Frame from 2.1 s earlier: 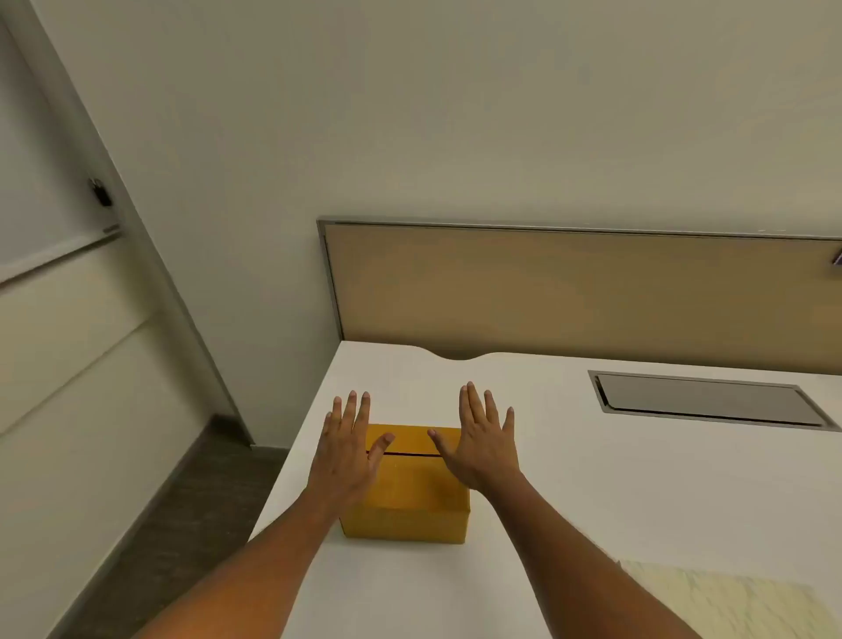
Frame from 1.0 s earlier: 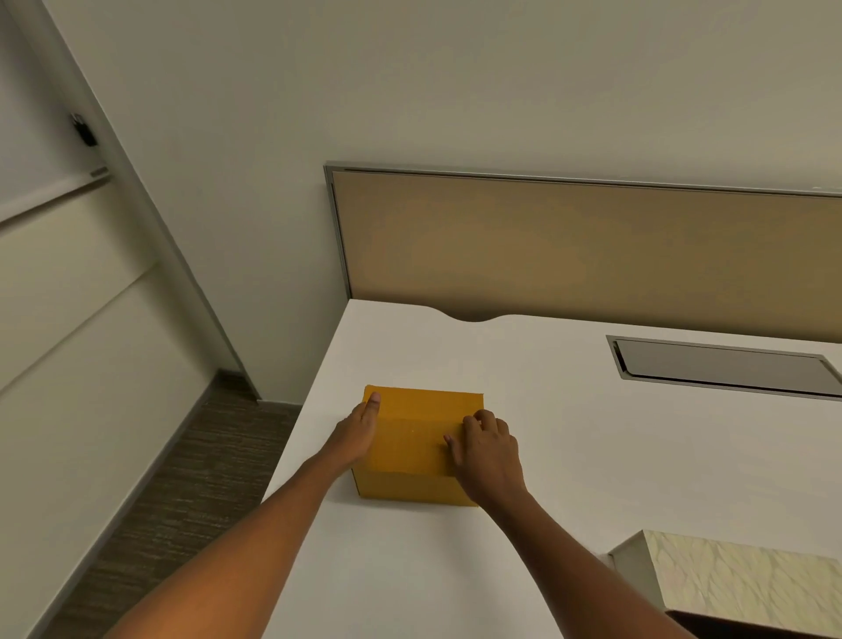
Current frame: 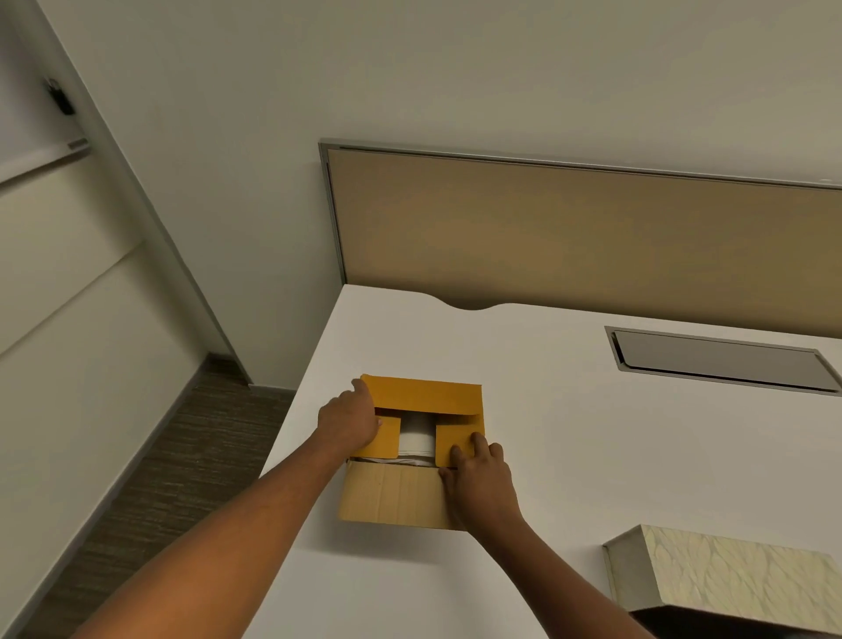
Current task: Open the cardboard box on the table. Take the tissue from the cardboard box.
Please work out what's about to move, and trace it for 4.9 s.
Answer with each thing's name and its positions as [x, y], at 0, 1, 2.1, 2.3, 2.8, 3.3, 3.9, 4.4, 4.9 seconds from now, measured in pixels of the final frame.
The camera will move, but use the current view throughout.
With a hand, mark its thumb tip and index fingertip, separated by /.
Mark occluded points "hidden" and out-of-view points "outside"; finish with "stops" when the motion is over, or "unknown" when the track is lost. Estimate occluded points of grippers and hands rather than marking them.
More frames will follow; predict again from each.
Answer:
yellow cardboard box: [416, 448] [415, 433] [427, 437] [422, 434] stops
left hand: [380, 420]/[356, 385] [384, 365]/[374, 333] [415, 394]/[389, 360] [409, 385]/[386, 357] [350, 367]/[346, 366] [342, 403]/[331, 404] [394, 431]/[404, 395] [384, 439]/[396, 415] [384, 451]/[394, 416]
right hand: [444, 463]/[453, 457] [440, 463]/[453, 424] [492, 438]/[505, 439] [487, 444]/[488, 442] [487, 448]/[487, 431] [486, 446]/[487, 433] [445, 430]/[449, 405] [439, 441]/[445, 426] [436, 453]/[443, 433]

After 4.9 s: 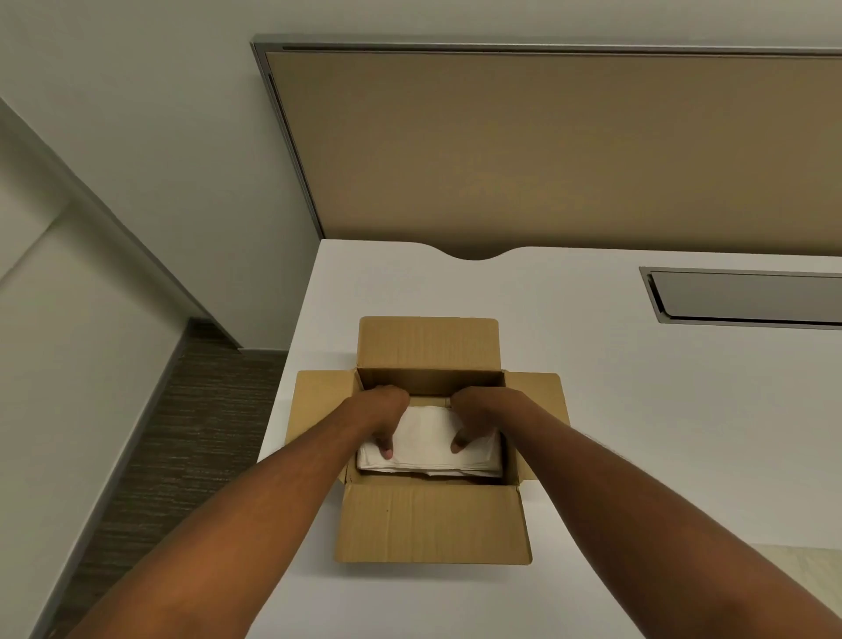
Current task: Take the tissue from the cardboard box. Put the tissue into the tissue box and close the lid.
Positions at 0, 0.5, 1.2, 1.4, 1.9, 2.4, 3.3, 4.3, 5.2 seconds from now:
stack of white tissues: [428, 441] [430, 446] [444, 449] [439, 449] [442, 438] [449, 434] [591, 497] outside outside
left hand: [390, 457]/[398, 408] [392, 455]/[392, 404] [399, 459]/[409, 410] [397, 460]/[407, 410] [404, 441]/[408, 400] [400, 435]/[406, 395] [461, 460]/[418, 344] outside outside
right hand: [452, 450]/[458, 419] [450, 460]/[450, 423] [456, 468]/[445, 423] [453, 467]/[440, 423] [454, 463]/[440, 412] [458, 458]/[450, 402] [584, 455]/[619, 392] outside outside

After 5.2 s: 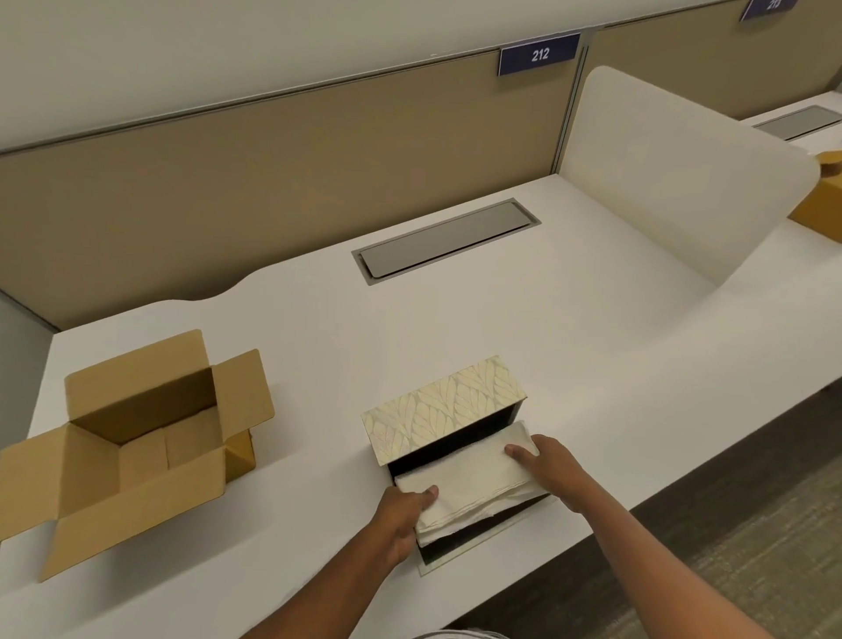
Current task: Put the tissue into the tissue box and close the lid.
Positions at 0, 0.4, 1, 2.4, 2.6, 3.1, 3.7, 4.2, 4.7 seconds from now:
cream patterned tissue box: [449, 428] [449, 428] [449, 428] [444, 425] [446, 424] [453, 444] [463, 462] [470, 476] [473, 478]
left hand: [441, 494]/[425, 495] [436, 487]/[389, 494] [431, 484]/[387, 487] [382, 434]/[385, 442] [384, 442]/[392, 446] [395, 466]/[374, 438] [421, 527]/[401, 484] [438, 554]/[409, 518] [436, 537]/[412, 520]
right hand: [505, 443]/[521, 446] [511, 442]/[521, 452] [514, 444]/[523, 446] [496, 382]/[501, 388] [497, 388]/[501, 388] [508, 412]/[514, 366] [534, 462]/[521, 419] [541, 487]/[533, 445] [545, 496]/[536, 455]

